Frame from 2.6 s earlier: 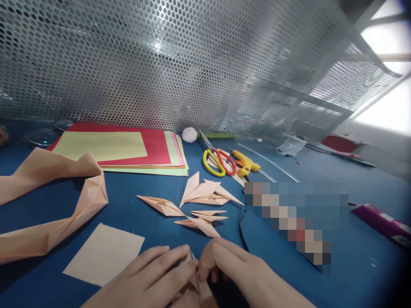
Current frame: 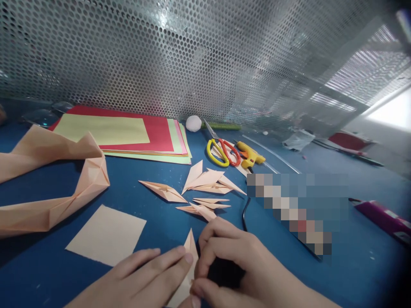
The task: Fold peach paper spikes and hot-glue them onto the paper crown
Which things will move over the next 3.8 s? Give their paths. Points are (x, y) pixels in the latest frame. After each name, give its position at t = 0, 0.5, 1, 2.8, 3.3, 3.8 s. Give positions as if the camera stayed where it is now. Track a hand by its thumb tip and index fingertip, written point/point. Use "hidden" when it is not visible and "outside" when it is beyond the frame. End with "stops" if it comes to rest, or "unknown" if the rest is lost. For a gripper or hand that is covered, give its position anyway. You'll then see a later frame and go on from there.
partly folded peach paper piece: (187, 272) (184, 277) (188, 276) (198, 280) (197, 280) (191, 281)
right hand: (196, 286)/(202, 296) (189, 279)/(194, 285) (199, 261)/(193, 280) (216, 259)/(188, 271) (204, 257)/(194, 255) (199, 273)/(189, 261)

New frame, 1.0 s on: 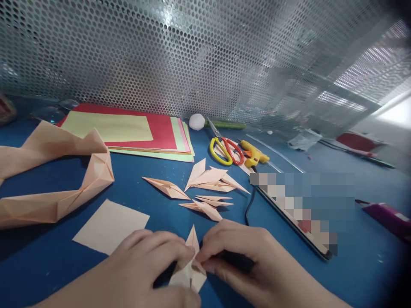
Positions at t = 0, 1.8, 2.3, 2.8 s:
partly folded peach paper piece: (190, 270) (200, 273) (199, 275) (193, 275)
left hand: (171, 276)/(193, 272) (189, 277)/(206, 275) (197, 282)/(197, 264) (180, 263)/(180, 268)
right hand: (202, 256)/(195, 274) (218, 254)/(190, 265) (206, 252)/(196, 250) (201, 268)/(191, 256)

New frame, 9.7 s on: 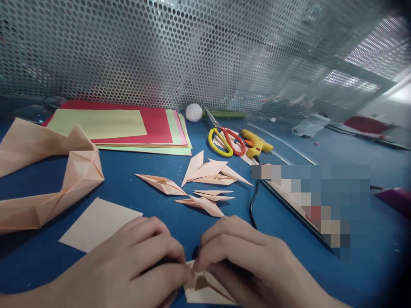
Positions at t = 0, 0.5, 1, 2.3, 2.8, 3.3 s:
partly folded peach paper piece: (204, 287) (195, 263) (201, 261) (199, 257) (203, 259) (198, 260)
right hand: (205, 254)/(194, 276) (202, 281)/(192, 290) unknown

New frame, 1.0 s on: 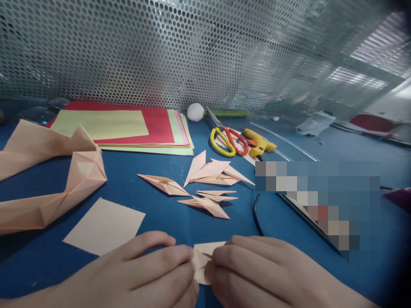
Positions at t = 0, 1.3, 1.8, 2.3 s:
left hand: (187, 292)/(193, 292) (180, 297)/(204, 282) (186, 288)/(193, 281) (179, 306)/(200, 291)

